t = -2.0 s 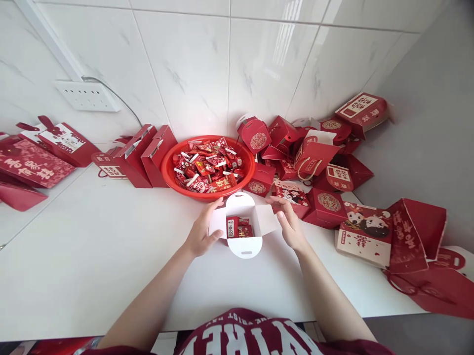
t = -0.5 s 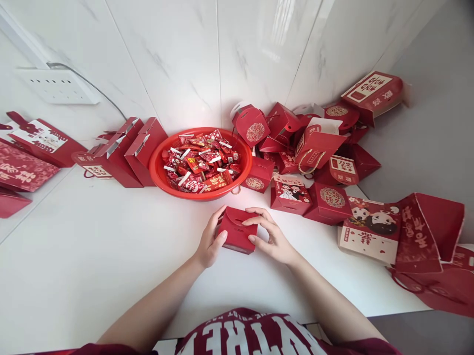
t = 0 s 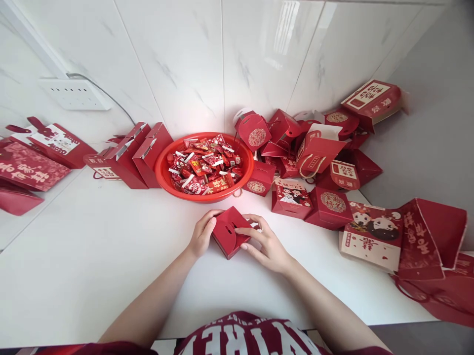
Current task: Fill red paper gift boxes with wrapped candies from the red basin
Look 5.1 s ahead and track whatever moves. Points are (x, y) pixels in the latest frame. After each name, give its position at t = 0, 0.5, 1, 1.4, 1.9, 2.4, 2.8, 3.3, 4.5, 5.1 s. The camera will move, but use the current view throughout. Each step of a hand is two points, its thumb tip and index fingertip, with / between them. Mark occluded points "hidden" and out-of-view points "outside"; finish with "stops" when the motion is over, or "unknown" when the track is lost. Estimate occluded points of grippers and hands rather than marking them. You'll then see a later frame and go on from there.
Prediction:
red gift box with gold emblem: (230, 232) (230, 250) (110, 256) (85, 200) (97, 187) (96, 188) (97, 183) (98, 182) (104, 180) (104, 180)
red gift box with cord handle: (443, 296) (443, 296) (443, 296) (443, 296) (443, 296) (443, 296) (443, 296) (443, 296) (443, 296) (468, 270)
open dark red gift bag: (430, 238) (430, 238) (430, 238) hidden hidden hidden hidden hidden hidden (387, 183)
left hand: (216, 217)/(225, 213) (239, 252)/(240, 221) (126, 237)/(113, 224) (96, 186)/(88, 179) (107, 177)/(88, 170) (112, 177)/(74, 176) (113, 173)/(79, 174) (113, 172)/(77, 170) (209, 224)/(213, 206) (208, 224)/(212, 206)
right hand: (244, 245)/(237, 231) (246, 252)/(237, 242) (246, 253)/(235, 251) (246, 245)/(236, 245) (247, 243)/(236, 244) (245, 239)/(236, 240) stops

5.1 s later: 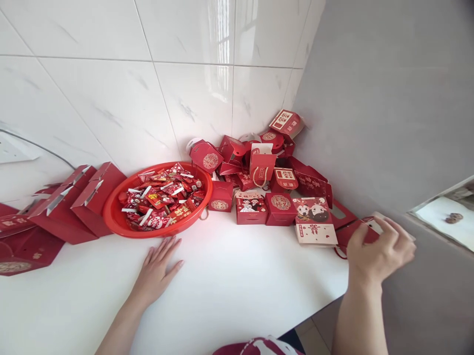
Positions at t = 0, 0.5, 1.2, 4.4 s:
red gift box with cord handle: (364, 235) (370, 235) (206, 267) (210, 254)
left hand: (179, 262)/(181, 240) (179, 260)/(182, 239) (169, 264)/(172, 255) (205, 275)/(215, 267)
right hand: (362, 226)/(377, 216) (378, 234)/(380, 232) (237, 250)/(226, 253) unknown

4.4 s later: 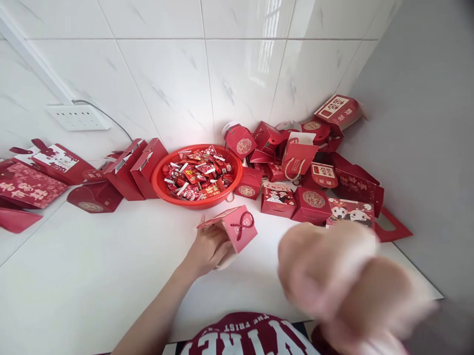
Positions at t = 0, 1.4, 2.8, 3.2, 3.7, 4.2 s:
red gift box with cord handle: (233, 228) (234, 228) (224, 226) stops
left hand: (228, 243)/(237, 239) (235, 242)/(237, 241) (224, 246)/(212, 205) stops

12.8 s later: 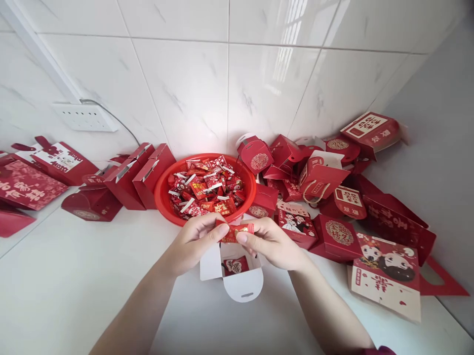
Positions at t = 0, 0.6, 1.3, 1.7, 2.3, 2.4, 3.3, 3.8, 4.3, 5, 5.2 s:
red and gold wrapped candy: (237, 233) (235, 237) (230, 240) (230, 242) (237, 246) stops
left hand: (230, 226)/(227, 239) (230, 226)/(223, 250) (241, 245)/(238, 262) (243, 253)/(233, 266) (198, 214)/(198, 216) (192, 210)/(192, 212) (184, 196)/(187, 194) (186, 209)/(176, 207) (198, 197)/(185, 201) (197, 212)/(194, 207) (196, 214)/(193, 208)
right hand: (237, 234)/(252, 254) (236, 228)/(240, 256) (240, 233)/(253, 257) (234, 243)/(243, 256) (247, 235)/(238, 237) (250, 228)/(242, 228) (261, 228)/(256, 225) (266, 233)/(259, 229) stops

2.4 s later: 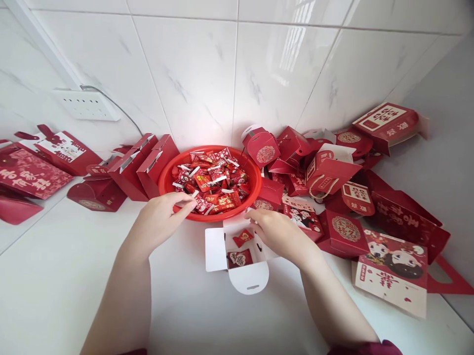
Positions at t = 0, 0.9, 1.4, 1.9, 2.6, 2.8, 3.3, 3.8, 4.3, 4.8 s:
left hand: (196, 203)/(196, 204) (188, 189)/(190, 186) (189, 201)/(179, 199) (203, 189)/(189, 193) (200, 205)/(197, 200) (200, 207)/(196, 200) (187, 191)/(189, 186) (198, 204)/(195, 201) (207, 184)/(205, 186) (189, 167)/(194, 184)
right hand: (255, 222)/(246, 221) (267, 222)/(261, 219) (272, 227)/(265, 223) (273, 228)/(266, 223) (271, 226)/(265, 221) (271, 226)/(265, 221) (273, 224)/(266, 219) (269, 227)/(263, 223) (273, 226)/(269, 222) (274, 225)/(270, 221)

